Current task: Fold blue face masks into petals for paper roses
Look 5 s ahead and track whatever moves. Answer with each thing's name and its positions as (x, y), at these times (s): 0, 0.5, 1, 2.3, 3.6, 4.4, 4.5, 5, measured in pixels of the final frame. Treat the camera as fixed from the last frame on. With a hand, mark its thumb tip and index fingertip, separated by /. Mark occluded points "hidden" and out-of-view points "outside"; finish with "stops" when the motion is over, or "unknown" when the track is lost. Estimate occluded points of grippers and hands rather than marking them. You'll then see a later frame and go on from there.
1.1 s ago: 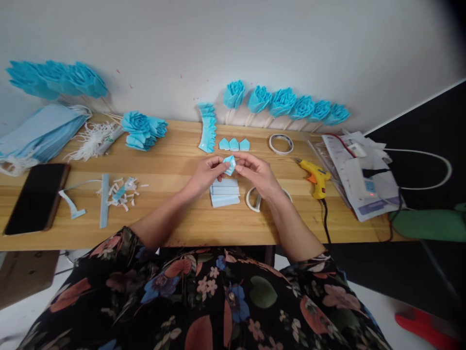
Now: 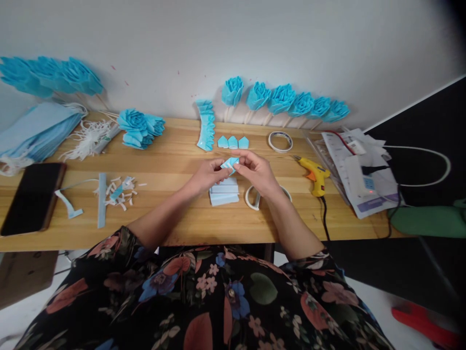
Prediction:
folded blue mask petal: (230, 163) (231, 160) (230, 162) (265, 137) (255, 142) stops
blue and white mask piece: (224, 189) (224, 189) (224, 189) (224, 189) (221, 190) (220, 159) (221, 158) (220, 153)
left hand: (234, 169)/(225, 174) (236, 166)/(228, 170) (233, 171)/(229, 170) (230, 162)/(229, 165) (227, 162)/(229, 168) (224, 152)/(227, 152) (222, 155)/(223, 147) (222, 151)/(222, 144)
right hand: (233, 165)/(230, 153) (235, 160)/(233, 151) (235, 161)/(232, 151) (266, 140)/(265, 132) (230, 196)/(226, 192) (237, 163)/(228, 161) (243, 155)/(233, 150) (235, 163)/(230, 158)

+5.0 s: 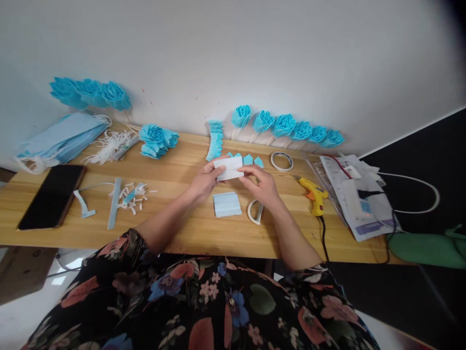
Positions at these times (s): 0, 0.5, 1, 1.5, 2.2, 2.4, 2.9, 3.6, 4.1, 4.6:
blue and white mask piece: (229, 168) (232, 169) (231, 169) (238, 173) (239, 173) (240, 172) (238, 171) (235, 170) (234, 170) (229, 168)
left hand: (229, 166)/(230, 160) (233, 170)/(234, 162) (233, 178)/(234, 159) (235, 178)/(232, 152) (234, 170)/(227, 183) (234, 169)/(229, 181) (237, 175)/(230, 184) (235, 171)/(230, 178) (234, 171)/(230, 179) (230, 169)/(227, 175)
right hand: (240, 178)/(236, 173) (242, 174)/(240, 174) (239, 176)/(240, 158) (236, 180)/(233, 165) (235, 180)/(232, 165) (237, 179)/(234, 165) (237, 179)/(234, 165) (237, 179)/(234, 165) (237, 178)/(234, 164) (242, 179)/(233, 169)

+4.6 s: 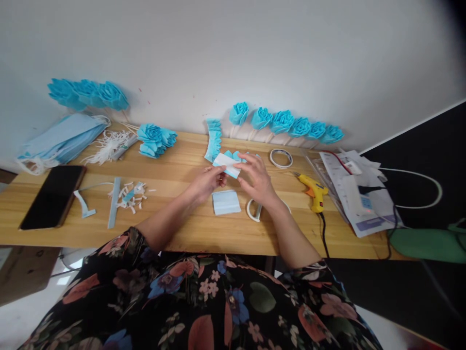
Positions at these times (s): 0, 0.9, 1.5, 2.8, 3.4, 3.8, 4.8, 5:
blue and white mask piece: (227, 165) (229, 166) (230, 169) (239, 176) (239, 181) stops
left hand: (228, 167)/(225, 173) (229, 169)/(228, 178) (235, 174)/(230, 183) (235, 176)/(231, 184) (237, 178)/(231, 188) (236, 176)/(229, 187) stops
right hand: (241, 177)/(231, 167) (237, 175)/(235, 177) (238, 174)/(238, 175) (238, 174)/(237, 166) (239, 175)/(239, 173) (238, 176)/(236, 169) (242, 177)/(237, 177) (242, 178)/(236, 177)

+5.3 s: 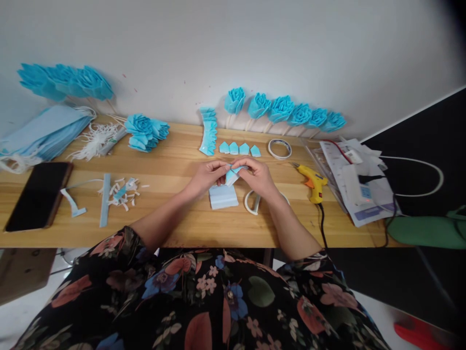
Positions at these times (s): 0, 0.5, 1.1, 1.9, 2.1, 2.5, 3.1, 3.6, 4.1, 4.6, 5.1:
right hand: (238, 171)/(233, 170) (235, 165)/(233, 169) (233, 167)/(235, 170) (235, 164)/(242, 173) (235, 164)/(240, 173) (241, 158)/(244, 172) (235, 166)/(243, 174) (232, 168)/(241, 176) (255, 151)/(248, 157) (233, 172)/(238, 175) (242, 163)/(237, 157)

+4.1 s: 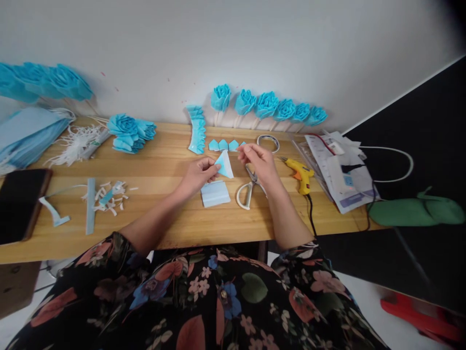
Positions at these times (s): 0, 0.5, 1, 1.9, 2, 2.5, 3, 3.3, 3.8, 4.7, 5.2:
right hand: (244, 147)/(237, 153) (224, 169)/(229, 172) (231, 159)/(227, 154) (225, 164)/(226, 165) (224, 164)/(226, 164) (224, 171)/(219, 156) (223, 167)/(223, 168) (223, 166)/(226, 164) (224, 166)/(222, 152) (223, 166)/(220, 154) (223, 166)/(220, 156)

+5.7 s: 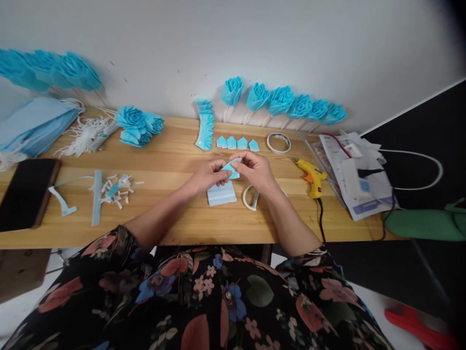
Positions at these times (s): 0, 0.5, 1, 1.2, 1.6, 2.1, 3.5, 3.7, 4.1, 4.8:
left hand: (234, 174)/(226, 175) (232, 169)/(226, 170) (233, 166)/(226, 169) (233, 165)/(226, 168) (230, 165)/(224, 167) stops
right hand: (231, 164)/(229, 161) (234, 163)/(225, 162) (235, 164)/(224, 161) (235, 164)/(223, 161) (240, 155)/(228, 147) (232, 162)/(232, 164) (232, 162)/(233, 166) (231, 163)/(232, 167) (271, 139)/(268, 145) (263, 166)/(259, 166)

